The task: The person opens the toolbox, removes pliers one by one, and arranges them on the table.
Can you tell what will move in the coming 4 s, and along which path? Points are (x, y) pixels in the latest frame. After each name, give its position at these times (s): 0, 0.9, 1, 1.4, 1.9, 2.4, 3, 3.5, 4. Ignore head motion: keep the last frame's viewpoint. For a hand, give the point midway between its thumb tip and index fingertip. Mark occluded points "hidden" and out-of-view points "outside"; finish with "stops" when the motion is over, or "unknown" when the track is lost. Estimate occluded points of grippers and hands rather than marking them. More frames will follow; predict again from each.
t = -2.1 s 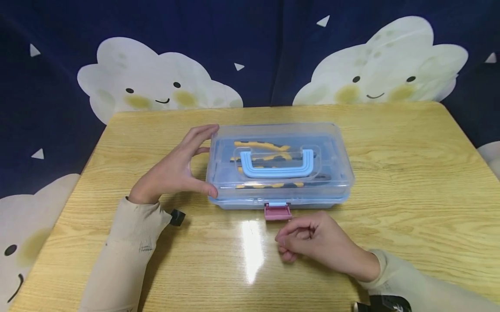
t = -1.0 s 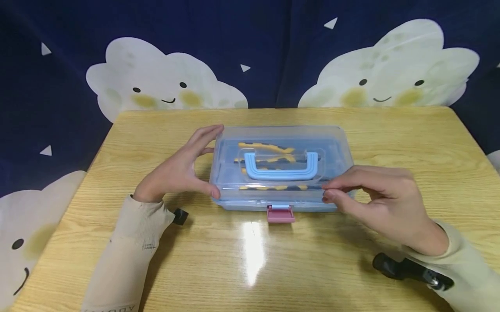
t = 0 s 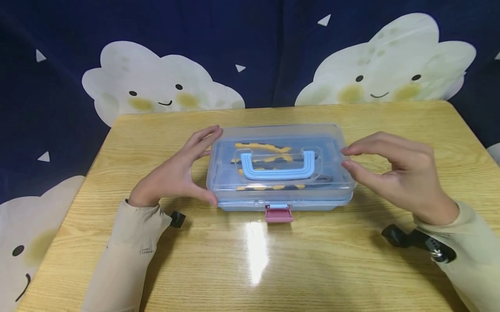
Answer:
right hand: (349, 159) (341, 159) (339, 159) (339, 163) (333, 168) stops

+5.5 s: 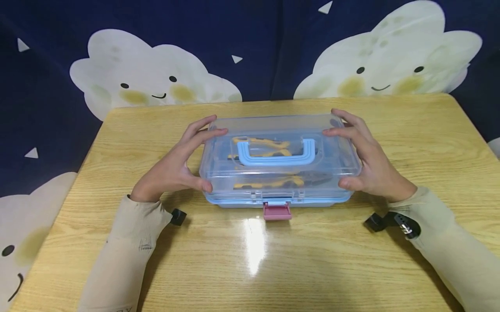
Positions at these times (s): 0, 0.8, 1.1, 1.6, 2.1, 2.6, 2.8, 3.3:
left hand: (223, 157) (221, 147) (219, 142) (219, 136) (218, 130) (218, 128) (218, 128) (215, 145)
right hand: (332, 155) (328, 146) (328, 140) (329, 133) (330, 127) (330, 123) stops

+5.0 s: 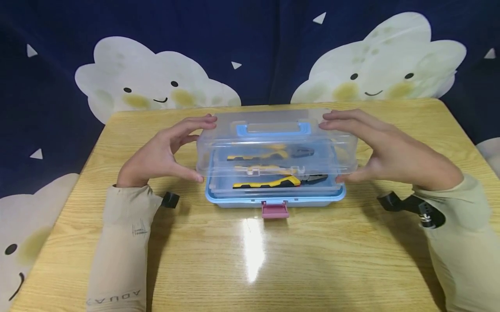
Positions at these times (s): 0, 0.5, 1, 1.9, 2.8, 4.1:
blue plastic toolbox with clear lid: (276, 154) (275, 154) (276, 154) (276, 152) (275, 149) (274, 144)
right hand: (334, 157) (348, 153) (345, 152) (349, 146) (348, 138) (347, 115)

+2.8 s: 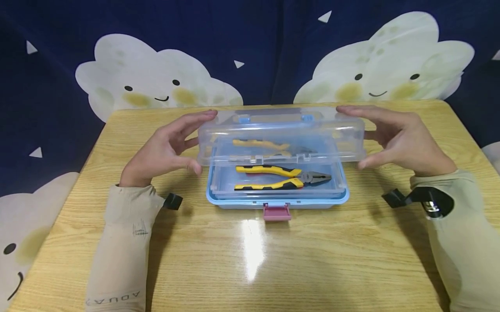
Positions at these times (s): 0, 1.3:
left hand: (211, 143) (206, 118)
right hand: (353, 140) (352, 117)

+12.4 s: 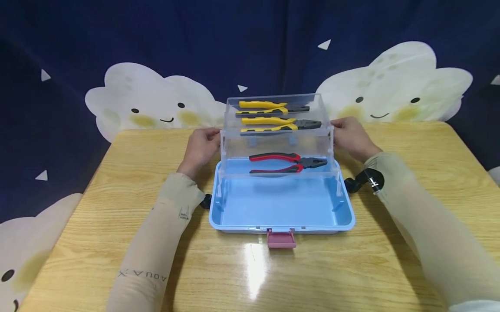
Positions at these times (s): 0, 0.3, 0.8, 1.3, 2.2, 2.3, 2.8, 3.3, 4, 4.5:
left hand: (226, 132) (226, 132) (224, 132) (222, 136) (221, 150) (220, 153) (224, 159) (226, 160) (225, 165) (225, 165)
right hand: (324, 128) (324, 127) (325, 129) (325, 131) (337, 129) (341, 126) (346, 115) (336, 126) (325, 133) (319, 136)

